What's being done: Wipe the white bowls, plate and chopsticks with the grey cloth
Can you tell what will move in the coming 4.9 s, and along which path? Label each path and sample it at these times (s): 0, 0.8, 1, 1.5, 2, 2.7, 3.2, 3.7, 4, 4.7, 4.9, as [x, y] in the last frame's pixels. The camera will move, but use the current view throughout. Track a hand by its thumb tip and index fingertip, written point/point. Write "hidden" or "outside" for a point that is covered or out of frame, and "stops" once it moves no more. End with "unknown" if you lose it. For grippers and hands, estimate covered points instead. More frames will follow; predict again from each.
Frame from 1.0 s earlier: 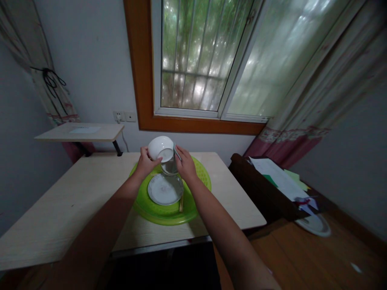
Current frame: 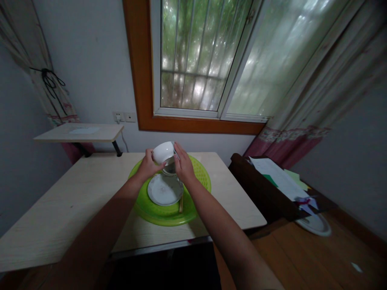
right hand: [175, 156]/[173, 144] [179, 154]/[177, 143] [171, 159]/[167, 146] [177, 154]/[174, 146] [172, 155]/[177, 144] [170, 159]/[178, 143] [161, 166]/[161, 148] [175, 156]/[177, 142] [163, 163]/[164, 147] [171, 157]/[179, 144] [172, 157]/[179, 143]

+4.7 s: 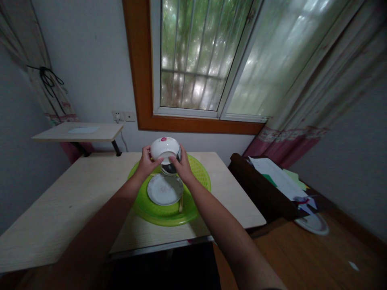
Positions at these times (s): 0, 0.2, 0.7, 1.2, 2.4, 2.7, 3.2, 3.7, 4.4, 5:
grey cloth: [179, 155] [180, 154] [177, 153] [170, 148] [170, 151] [177, 154] [169, 150] [179, 156] [176, 154] [170, 152]
left hand: [162, 159]/[152, 148] [163, 160]/[155, 147] [165, 162]/[158, 148] [164, 164]/[159, 150] [165, 163]/[158, 149] [164, 160]/[154, 147] [165, 162]/[158, 149] [163, 159]/[153, 147] [165, 164]/[160, 150] [165, 163]/[159, 150]
right hand: [170, 156]/[179, 144] [172, 157]/[178, 143] [171, 159]/[177, 142] [164, 162]/[162, 148] [171, 157]/[170, 143] [179, 152]/[177, 143] [168, 161]/[167, 145] [172, 156]/[175, 146] [174, 161]/[174, 146] [168, 162]/[166, 147]

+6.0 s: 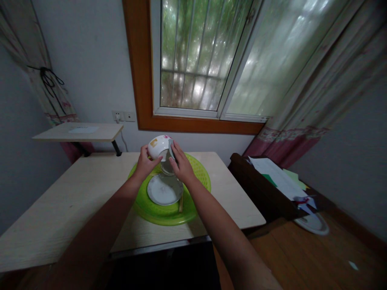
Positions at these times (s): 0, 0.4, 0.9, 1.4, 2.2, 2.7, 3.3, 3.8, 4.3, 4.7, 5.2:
white bowl with pink flowers: [161, 147] [165, 149] [166, 153] [164, 155] [164, 150] [161, 149] [162, 149] [163, 157] [167, 154] stops
grey cloth: [171, 150] [178, 153] [175, 154] [169, 153] [177, 150] [166, 149] [175, 156] [169, 150] [179, 152] [180, 155] [177, 153]
left hand: [162, 157]/[151, 146] [162, 159]/[153, 148] [165, 163]/[160, 150] [163, 164]/[162, 152] [165, 161]/[156, 150] [162, 159]/[153, 151] [164, 160]/[152, 151] [165, 167]/[160, 157] [166, 165]/[159, 155] [165, 162]/[156, 153] [163, 163]/[161, 149]
right hand: [171, 159]/[170, 144] [171, 156]/[177, 143] [173, 160]/[174, 144] [164, 167]/[164, 149] [177, 154]/[178, 141] [171, 163]/[161, 151] [178, 154]/[175, 145] [171, 159]/[166, 147] [178, 153]/[177, 143] [170, 158]/[179, 143] [172, 160]/[175, 144]

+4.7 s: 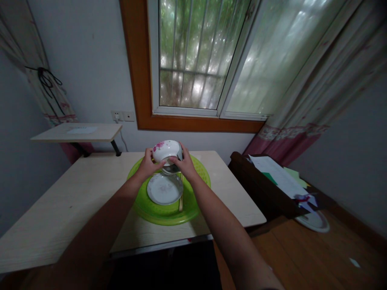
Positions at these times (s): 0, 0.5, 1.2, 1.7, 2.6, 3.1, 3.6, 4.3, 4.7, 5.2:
white bowl with pink flowers: [167, 151] [167, 153] [166, 153] [166, 150] [166, 152] [164, 155] [161, 158] [160, 161] [161, 160] [162, 152]
grey cloth: [180, 154] [177, 153] [172, 146] [179, 151] [177, 153] [178, 162] [175, 164] [176, 174] [172, 178] [167, 173]
left hand: [165, 162]/[156, 152] [163, 162]/[160, 149] [162, 163]/[160, 149] [164, 159]/[156, 147] [164, 159]/[158, 148] [161, 156]/[157, 150] [157, 152]/[156, 150] [158, 155]/[155, 148] [153, 149]/[151, 145] [148, 145]/[156, 147]
right hand: [170, 157]/[178, 142] [172, 159]/[175, 143] [161, 164]/[158, 149] [172, 156]/[179, 141] [172, 157]/[175, 144] [178, 152]/[177, 148] [173, 156]/[172, 154] [169, 158]/[171, 152] [167, 160]/[170, 153] [168, 157]/[169, 153]

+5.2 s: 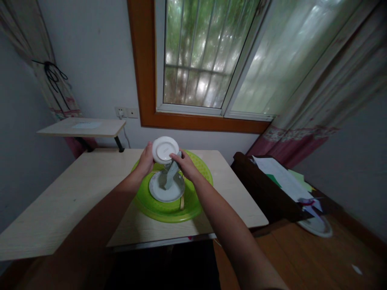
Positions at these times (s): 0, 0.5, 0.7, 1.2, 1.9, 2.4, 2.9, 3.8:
white bowl with pink flowers: [165, 150] [160, 153] [160, 155] [161, 156] [160, 156] [159, 154] [158, 154] hidden
grey cloth: [170, 171] [172, 163] [174, 162] [166, 160] [167, 159] [165, 166] [164, 168] [160, 169]
left hand: [152, 142]/[159, 145] [150, 141]/[152, 146] [152, 142]/[154, 146] [154, 143]/[156, 147] [153, 143]/[155, 146] [151, 142]/[152, 145] [148, 142]/[150, 146] unknown
right hand: [172, 154]/[172, 151] [173, 158]/[179, 145] [174, 156]/[175, 152] [164, 164]/[160, 162] [167, 165]/[162, 163] [162, 164]/[160, 153] [161, 169]/[154, 162] [161, 168]/[154, 157]

